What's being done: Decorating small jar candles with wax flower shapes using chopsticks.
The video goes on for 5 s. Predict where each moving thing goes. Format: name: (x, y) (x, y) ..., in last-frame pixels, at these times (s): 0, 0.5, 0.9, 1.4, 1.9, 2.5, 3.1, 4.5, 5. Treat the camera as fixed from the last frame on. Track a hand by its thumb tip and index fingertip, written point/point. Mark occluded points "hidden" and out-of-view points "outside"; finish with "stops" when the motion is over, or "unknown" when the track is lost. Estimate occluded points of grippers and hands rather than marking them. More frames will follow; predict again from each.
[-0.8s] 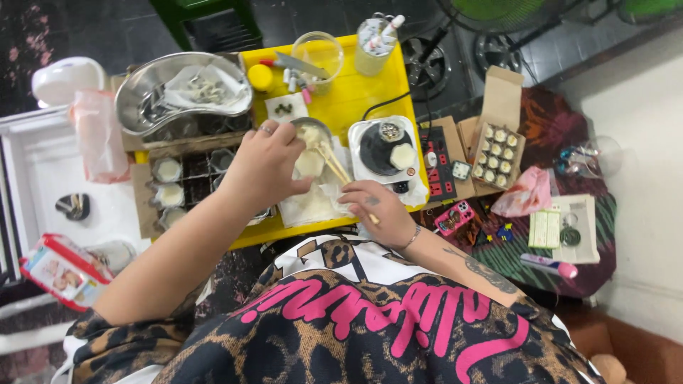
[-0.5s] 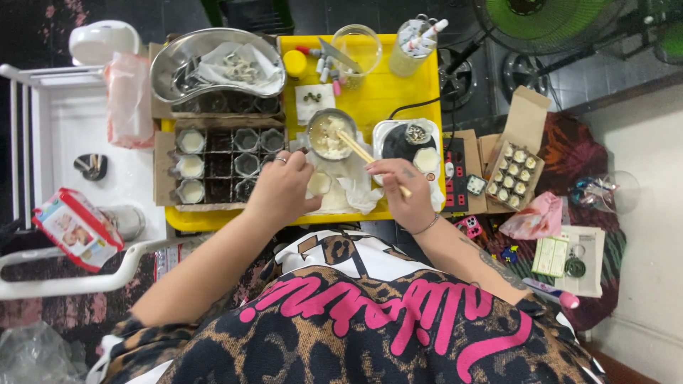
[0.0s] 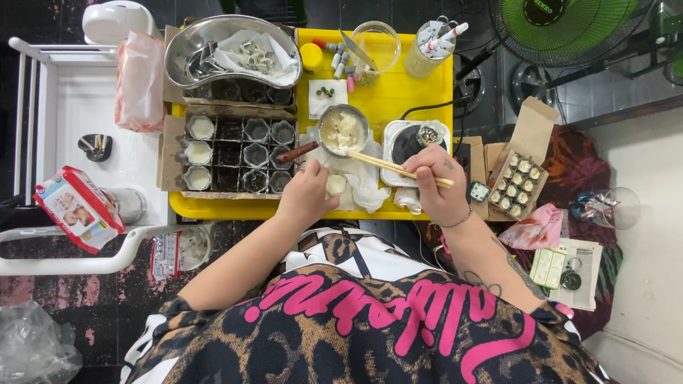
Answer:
pair of wooden chopsticks: (397, 169) (377, 180) (371, 180) (365, 182) (358, 186) (356, 182) (367, 181) (366, 136) (364, 146)
small glass jar candle: (335, 185) (339, 184) (339, 184) (339, 183) (339, 182) (339, 181) (337, 179) (318, 126) hidden
left hand: (338, 198)/(325, 176) (340, 198)/(331, 173) (340, 198)/(332, 175) (339, 198)/(331, 173) (341, 197)/(332, 171) (341, 195)/(333, 171) (343, 194)/(333, 171) (317, 142)/(313, 114) (319, 144)/(324, 118)
right hand: (419, 170)/(408, 171) (389, 172)/(389, 170) (380, 171)/(379, 171) (370, 173)/(371, 177) (357, 185)/(359, 184) (353, 181)/(355, 177) (368, 179)/(369, 175) (391, 128)/(384, 129) (378, 141)/(374, 142)

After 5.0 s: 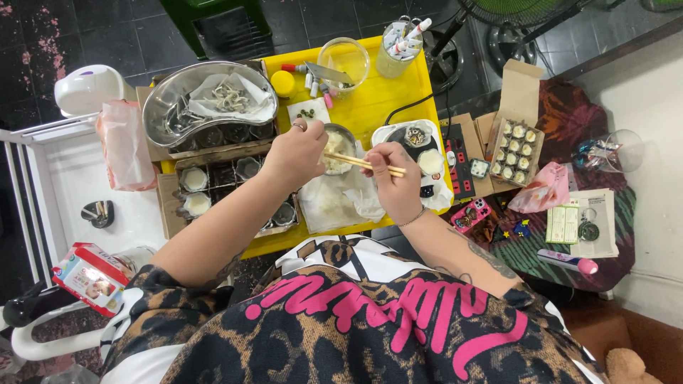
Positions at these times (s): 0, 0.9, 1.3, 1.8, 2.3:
pair of wooden chopsticks: (363, 163) (366, 170) stops
left hand: (319, 167)/(318, 141) (317, 166)/(319, 145) (318, 160)/(320, 145) (314, 153)/(316, 138) (313, 160)/(315, 140)
right hand: (376, 155)/(372, 157) (378, 166)/(372, 165) (400, 171)/(388, 174) (381, 174)/(374, 171) (387, 168)/(376, 167)

